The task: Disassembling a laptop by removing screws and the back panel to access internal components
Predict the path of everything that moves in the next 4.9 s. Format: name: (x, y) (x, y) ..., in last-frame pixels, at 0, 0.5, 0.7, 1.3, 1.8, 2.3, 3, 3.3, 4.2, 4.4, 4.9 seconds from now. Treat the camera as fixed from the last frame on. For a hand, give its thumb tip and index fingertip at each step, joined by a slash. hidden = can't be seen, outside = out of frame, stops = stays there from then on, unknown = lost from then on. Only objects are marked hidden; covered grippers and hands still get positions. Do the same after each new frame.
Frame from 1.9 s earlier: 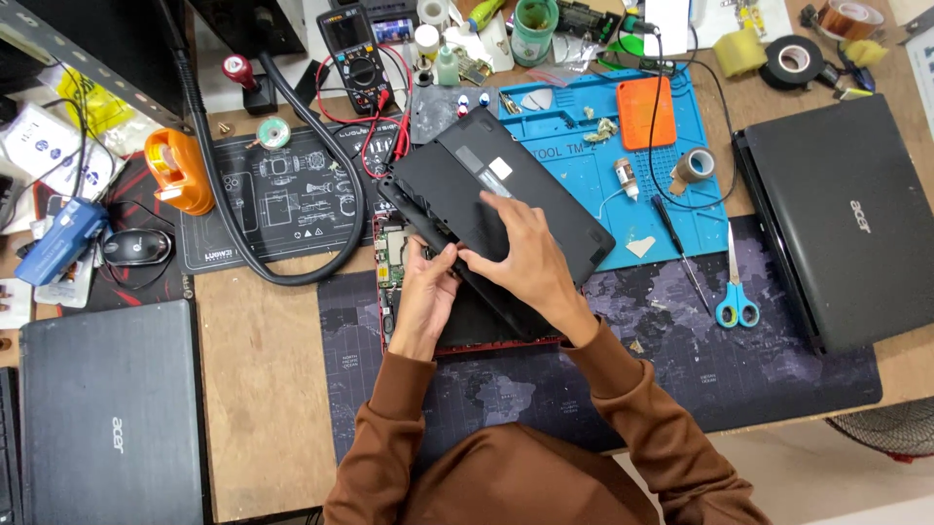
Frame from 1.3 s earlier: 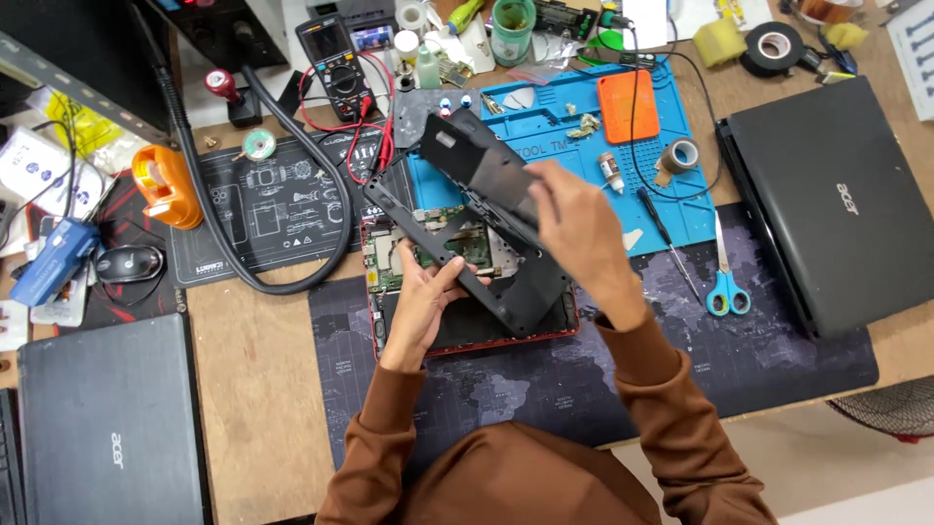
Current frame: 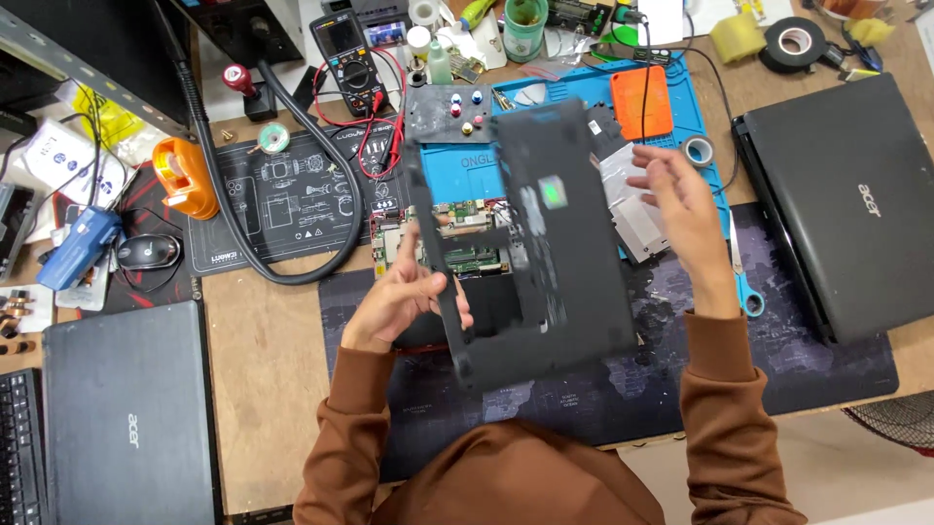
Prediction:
black laptop bottom case: (522, 245) (533, 318) (518, 284) (491, 271) (477, 340) (451, 326) (456, 327) (455, 327) (450, 322) (453, 316) (456, 259)
left hand: (444, 282)/(436, 220) (476, 297)/(500, 265) (399, 243)/(466, 233) (386, 279)/(406, 268) (363, 279)/(371, 254) (352, 274)/(361, 255) (349, 277)/(359, 265) (350, 278)/(361, 264) (353, 271)/(364, 263) (349, 270)/(358, 258) (356, 259)/(356, 242)
right hand: (653, 162)/(634, 144) (597, 226)/(587, 217) (614, 210)/(602, 205) (605, 229)/(595, 220) (566, 227)/(561, 234) (503, 219)/(502, 214) (494, 210)/(493, 209) (495, 223)/(495, 221) (496, 242)/(496, 245) (513, 258)/(508, 246) (579, 243)/(565, 231)

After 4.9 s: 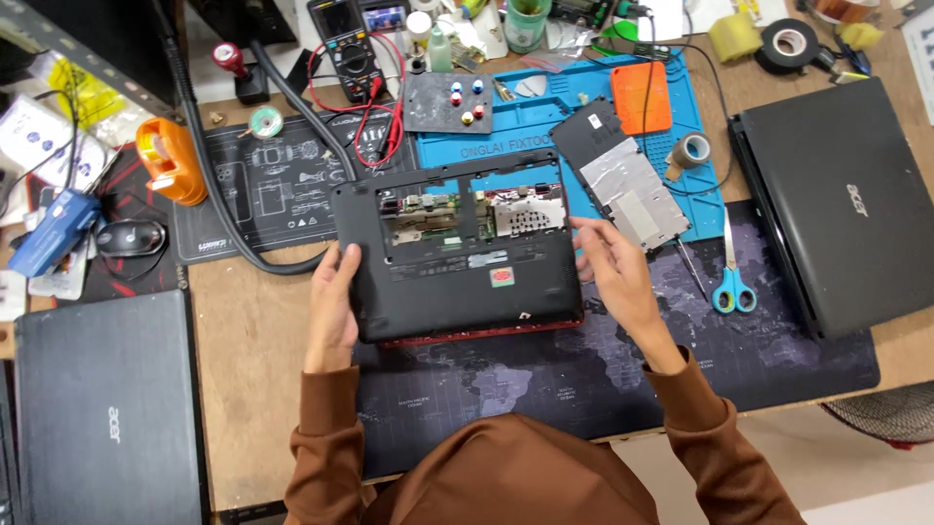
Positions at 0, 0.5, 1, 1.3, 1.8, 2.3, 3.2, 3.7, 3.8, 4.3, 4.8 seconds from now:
black laptop bottom case: (458, 248) (467, 261) (475, 263) (479, 260) (472, 266) (476, 266) (519, 285) (520, 289) (517, 290) (551, 278) (556, 276)
red laptop with exposed motherboard: (476, 260) (476, 260) (476, 260) (476, 260) (476, 260) (476, 260) (508, 287) (509, 290) (506, 291) (491, 283) (490, 283)
left hand: (355, 247)/(354, 230) (377, 261)/(351, 248) (375, 261)/(365, 245) (373, 263)/(366, 248) (370, 266)/(367, 251) (383, 263)/(371, 266) (457, 315)/(454, 251) (462, 309)/(462, 250) (460, 308)/(461, 250) (450, 297)/(469, 255) (448, 297)/(467, 263)
right hand: (585, 234)/(570, 222) (565, 248)/(568, 238) (573, 246)/(577, 240) (580, 237)/(583, 229) (565, 229)/(566, 232) (570, 251)/(580, 246) (576, 236)/(582, 230) (576, 235)/(579, 234) (582, 233)/(585, 232) (654, 202)/(652, 196) (666, 198)/(664, 190)

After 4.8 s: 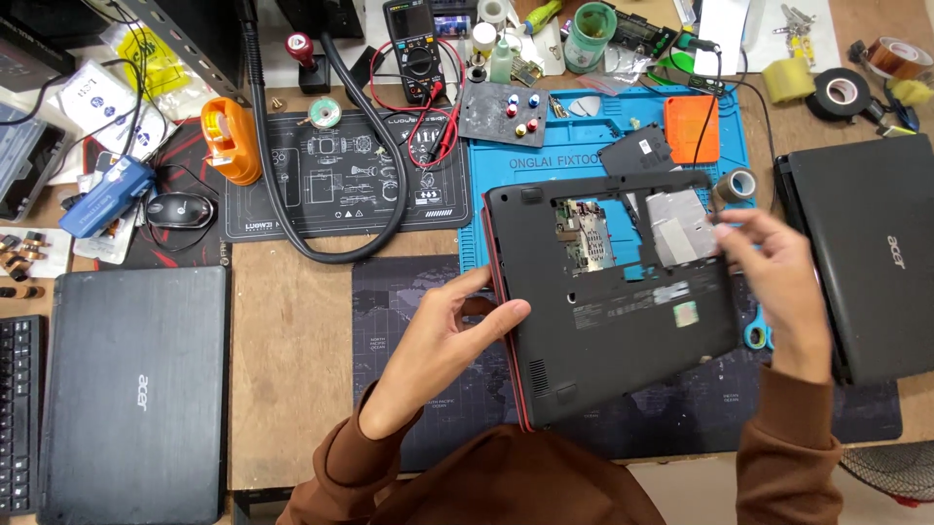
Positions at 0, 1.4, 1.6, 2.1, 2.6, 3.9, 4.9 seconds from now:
black laptop bottom case: (610, 295) (516, 279) (517, 279) (523, 266) (530, 246) (554, 247) (537, 252)
red laptop with exposed motherboard: (550, 295) (518, 276) (518, 276) (525, 263) (533, 239) (556, 239) (544, 244)
left hand: (523, 304)/(536, 272) (435, 244)/(428, 226) (434, 246)/(428, 228) (431, 235)/(423, 211) (430, 241)/(414, 215) (491, 240)/(475, 213) (623, 220)/(605, 197)
right hand: (719, 230)/(717, 221) (613, 255)/(616, 250) (600, 269)/(615, 254) (598, 293)/(632, 228) (607, 266)/(646, 218) (497, 231)/(489, 207) (633, 213)/(638, 199)

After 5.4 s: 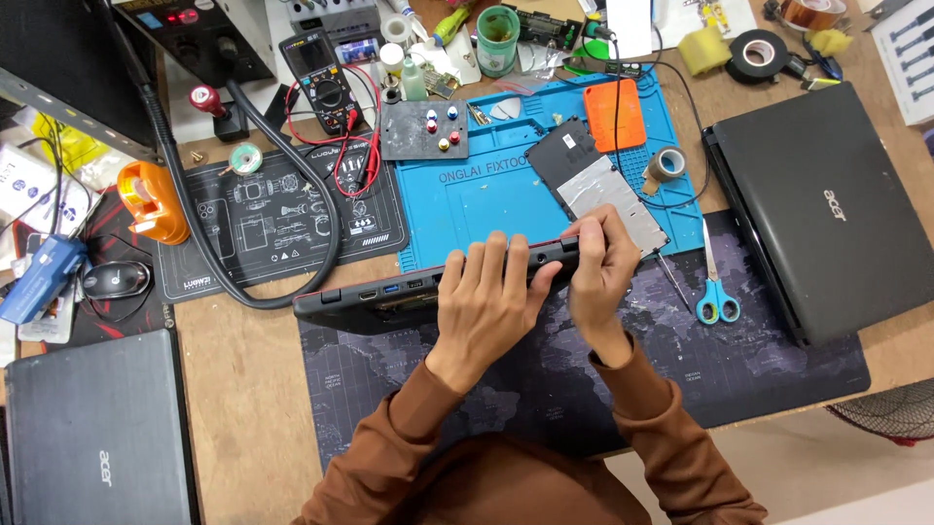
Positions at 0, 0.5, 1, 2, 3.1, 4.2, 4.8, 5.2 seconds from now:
black laptop bottom case: (452, 289) (447, 282) (451, 280) (443, 246) (459, 269) (445, 198) (433, 161) (429, 143)
red laptop with exposed motherboard: (452, 280) (447, 274) (451, 272) (443, 241) (459, 266) (445, 206) (434, 179) (433, 171)
left hand: (559, 266)/(515, 243) (554, 253)/(510, 245) (559, 254)/(514, 241) (524, 295)/(505, 238) (467, 337)/(479, 318) (484, 208)/(461, 180) (481, 166)/(451, 153) (404, 166)/(354, 135)
right hand: (590, 217)/(565, 239) (617, 189)/(570, 233) (641, 224)/(574, 244) (538, 208)/(537, 223) (528, 229)/(549, 257) (603, 138)/(552, 183) (576, 95)/(543, 138) (448, 130)/(470, 140)

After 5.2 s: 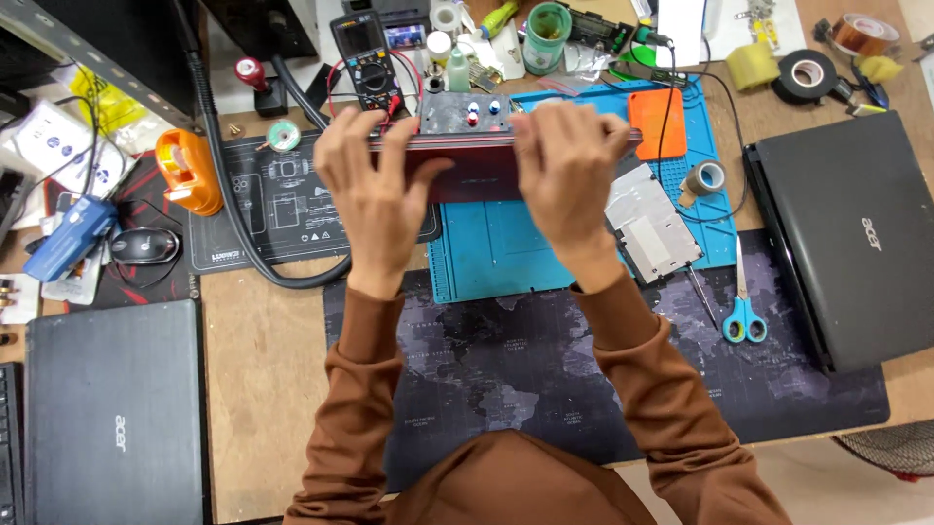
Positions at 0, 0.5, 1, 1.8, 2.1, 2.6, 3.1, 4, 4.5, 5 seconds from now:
black laptop bottom case: (482, 134) (492, 130) (496, 127) (496, 189) (491, 245) (487, 270) stops
black foil-lined access panel: (645, 216) (645, 216) (645, 216) (645, 216) (645, 216) (645, 216) (645, 216) (645, 216) (648, 193) (598, 210)
red laptop with exposed motherboard: (482, 163) (496, 161) (501, 158) (497, 197) (491, 252) (487, 270) stops
left hand: (456, 155)/(411, 119) (381, 178)/(380, 153) (387, 177)/(378, 151) (393, 208)/(390, 193) (396, 257)/(391, 229) (365, 269)/(407, 239) (392, 255)/(413, 231) (556, 258)/(554, 215) (554, 257)/(547, 215) (537, 262)/(536, 227)
right hand: (513, 122)/(527, 135) (372, 171)/(414, 122) (363, 166)/(401, 126) (495, 219)/(511, 190) (496, 302)/(503, 261) (491, 341)/(492, 319) (492, 342)/(493, 312) (627, 236)/(673, 197) (656, 219)/(679, 185) (621, 237)/(614, 228)

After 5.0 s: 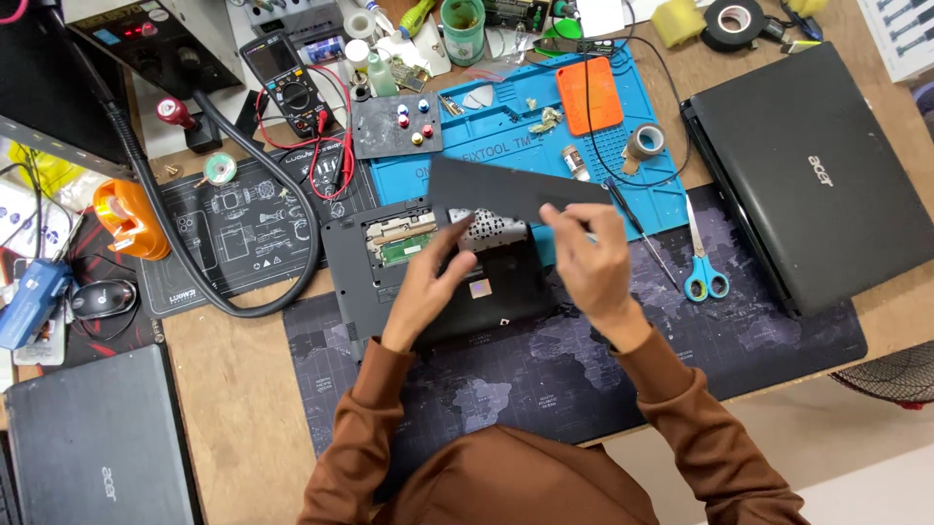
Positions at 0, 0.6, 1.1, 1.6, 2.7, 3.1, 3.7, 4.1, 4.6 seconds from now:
black foil-lined access panel: (518, 194) (423, 214) (510, 196) (559, 186) stops
black-handled screwdriver: (642, 236) (642, 236) (642, 236) (642, 236) (629, 145) (569, 136) (558, 131) (556, 132) (548, 141)
left hand: (476, 254)/(473, 219) (418, 247)/(405, 219) (488, 259)/(486, 220) (499, 248)/(511, 229) (516, 172)/(525, 159) (494, 124)/(500, 119) (498, 121)/(498, 124) (491, 123)/(494, 119) (468, 148)/(470, 147)
right hand: (556, 216)/(545, 209) (474, 281)/(474, 241) (509, 269)/(537, 193) (543, 241)/(574, 188) (612, 149)/(623, 134) (569, 137)/(574, 129) (553, 134)/(557, 125) (555, 133)/(558, 124) (546, 144)/(550, 133)

